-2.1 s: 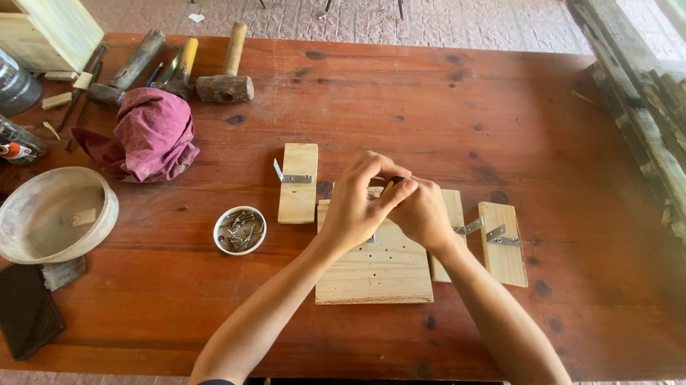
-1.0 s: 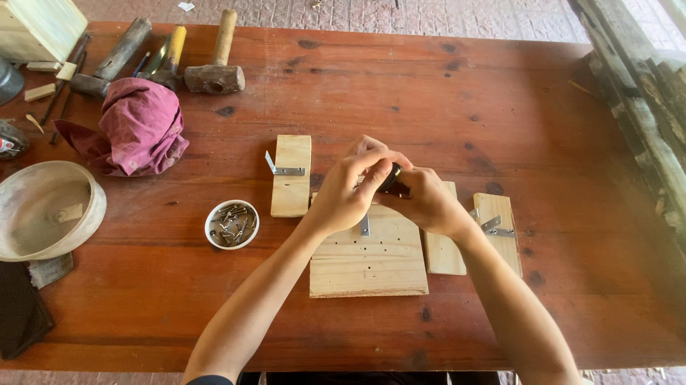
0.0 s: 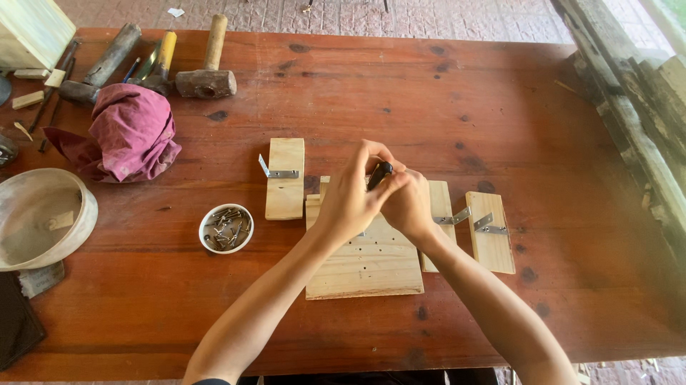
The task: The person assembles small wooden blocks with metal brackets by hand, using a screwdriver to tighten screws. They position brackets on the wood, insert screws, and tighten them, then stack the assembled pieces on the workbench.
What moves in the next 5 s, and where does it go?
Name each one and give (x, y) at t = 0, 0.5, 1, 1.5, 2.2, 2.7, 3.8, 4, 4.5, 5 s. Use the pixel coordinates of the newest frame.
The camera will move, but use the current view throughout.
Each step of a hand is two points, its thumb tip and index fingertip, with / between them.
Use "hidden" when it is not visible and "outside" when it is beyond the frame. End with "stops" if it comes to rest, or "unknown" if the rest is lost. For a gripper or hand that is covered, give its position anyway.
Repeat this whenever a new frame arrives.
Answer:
black and yellow screwdriver: (379, 174) (395, 174) (399, 169) (391, 163) (382, 187) (384, 184) (379, 189) (379, 194) (376, 195) (386, 196)
left hand: (406, 174)/(390, 159) (390, 168)/(411, 159) (411, 172)/(412, 165) (398, 161)/(396, 143) (372, 185)/(368, 175) (354, 239)/(353, 235) stops
right hand: (371, 188)/(379, 185) (375, 192)/(396, 195) (390, 181)/(397, 190) (374, 183)/(389, 171) (388, 191)/(394, 177) (378, 184)/(416, 177) (384, 192)/(395, 186) (373, 191)/(398, 192) (381, 198)/(395, 194) (387, 208)/(399, 194)

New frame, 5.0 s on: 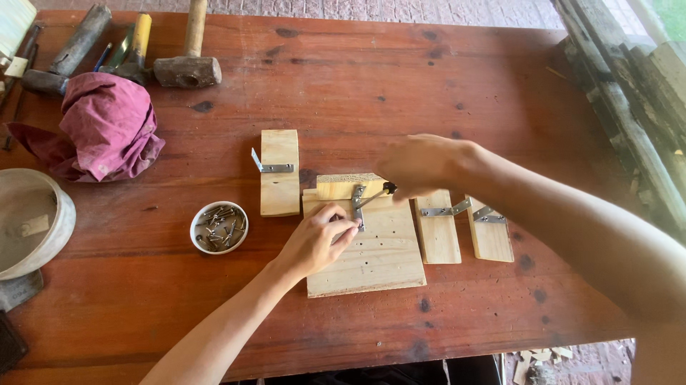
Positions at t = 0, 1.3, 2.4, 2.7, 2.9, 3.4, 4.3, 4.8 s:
black and yellow screwdriver: (387, 189) (372, 195) (375, 183) (372, 180) (376, 183) (368, 190) (367, 191) (374, 184)
right hand: (389, 201)/(400, 186) (384, 198)/(394, 191) (388, 182)/(390, 175) (381, 184)/(392, 176) (380, 183)/(398, 180) (371, 192)/(387, 181) (372, 191)/(398, 184) (387, 183)/(393, 172)

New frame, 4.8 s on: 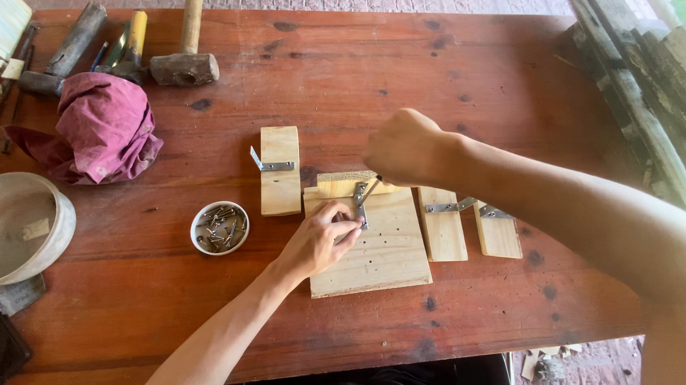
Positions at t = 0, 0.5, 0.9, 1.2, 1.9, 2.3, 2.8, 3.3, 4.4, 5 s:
black and yellow screwdriver: (377, 180) (376, 189) (386, 183) (381, 175) (388, 182) (382, 187) (377, 191) (376, 182) (411, 186) (395, 215)
left hand: (358, 233)/(358, 231) (358, 230)/(358, 228) (358, 231)/(359, 229) (358, 230)/(359, 228) (358, 230)/(358, 229) (358, 230)/(358, 230) (358, 230)/(357, 231) (358, 231)/(357, 230) (356, 232)/(360, 221) (341, 222)/(338, 225)
right hand: (390, 179)/(396, 168) (377, 189)/(399, 184) (399, 193)/(405, 182) (387, 184)/(398, 174) (398, 202)/(403, 190) (390, 191)/(400, 185) (379, 196)/(406, 190) (394, 176)/(403, 172) (404, 189)/(436, 198) (398, 225)/(400, 218)

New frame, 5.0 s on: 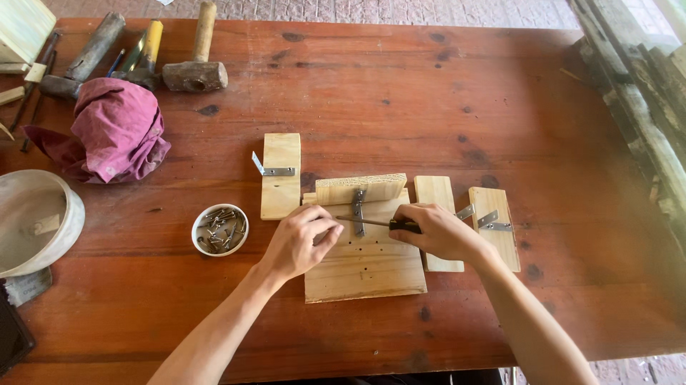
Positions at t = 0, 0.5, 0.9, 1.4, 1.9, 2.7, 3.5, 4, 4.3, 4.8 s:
black and yellow screwdriver: (392, 225) (393, 229) (416, 237) (433, 219) (411, 206) (432, 282) (420, 266) stops
square wooden base board with holes: (363, 245) (363, 245) (363, 245) (363, 245) (362, 245) (353, 255) (348, 250) stops
wooden block with metal bracket: (360, 189) (360, 189) (360, 189) (360, 189) (364, 191) (399, 232) (397, 237) stops
wooden block with metal bracket: (281, 175) (281, 175) (281, 175) (281, 175) (281, 175) (281, 175) (281, 175) (251, 162) stops
left hand: (338, 230)/(336, 232) (336, 227)/(332, 232) (326, 227)/(324, 234) (349, 300)/(336, 246) (332, 304)/(336, 256) (326, 225)/(329, 240) (338, 249)/(334, 236) (285, 206)/(273, 184) (291, 196)/(271, 172) (275, 184)/(262, 158)
right hand: (394, 235)/(397, 229) (395, 244)/(399, 228) (420, 251)/(428, 240) (423, 229)/(439, 227) (407, 207)/(415, 202) (425, 283)/(430, 289) (419, 252)/(424, 250) (278, 228)/(276, 215) (261, 183)/(289, 162) (265, 188)/(280, 174)

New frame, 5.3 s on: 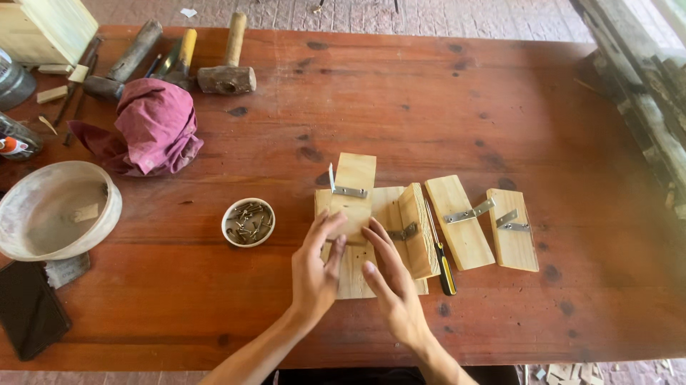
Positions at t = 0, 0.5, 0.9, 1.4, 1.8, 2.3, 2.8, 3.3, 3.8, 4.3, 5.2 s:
wooden block with metal bracket: (352, 196) (354, 219) (354, 219) (363, 198) (360, 185) (367, 182) (372, 183) (372, 185) (371, 185) (371, 185) (365, 185)
left hand: (346, 240)/(344, 216) (350, 269)/(355, 255) (339, 250)/(348, 243) (352, 207)/(357, 185) (347, 195)/(345, 178) (356, 192)/(355, 176) (364, 193)/(361, 179) (356, 194)/(356, 179) (358, 193)/(358, 179) (361, 192)/(363, 174) (253, 246)/(254, 234)
right hand: (365, 265)/(361, 227) (363, 261)/(388, 224) (365, 239)/(372, 217) (382, 203)/(383, 198) (382, 185)/(382, 173) (399, 199)/(407, 154) (400, 199)/(406, 164) (397, 196)/(399, 159) (397, 194)/(396, 162) (402, 186)/(402, 158) (299, 269)/(293, 241)

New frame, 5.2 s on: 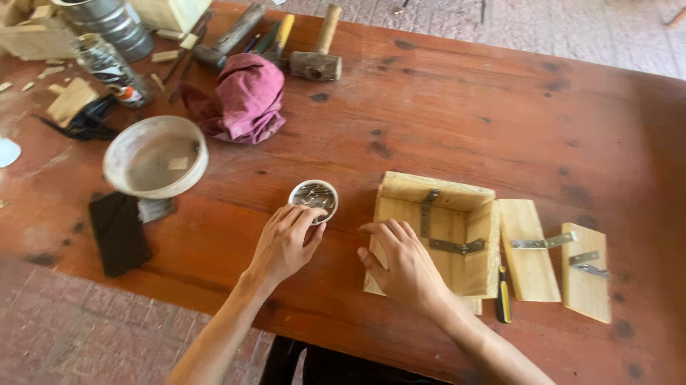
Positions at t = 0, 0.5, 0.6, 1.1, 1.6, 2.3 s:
small metal screw: hidden hidden (319, 207) (325, 215) (434, 224) (445, 229)
left hand: (323, 225)/(326, 213) (310, 215)/(313, 199) (308, 214)/(312, 199) (321, 214)/(323, 200) (430, 231)/(432, 226) (441, 233)/(445, 226)
right hand: (362, 257)/(361, 230) (326, 216)/(324, 203) (326, 213)/(324, 204) (335, 216)/(338, 207) (438, 234)/(447, 228) (494, 296)/(515, 277)

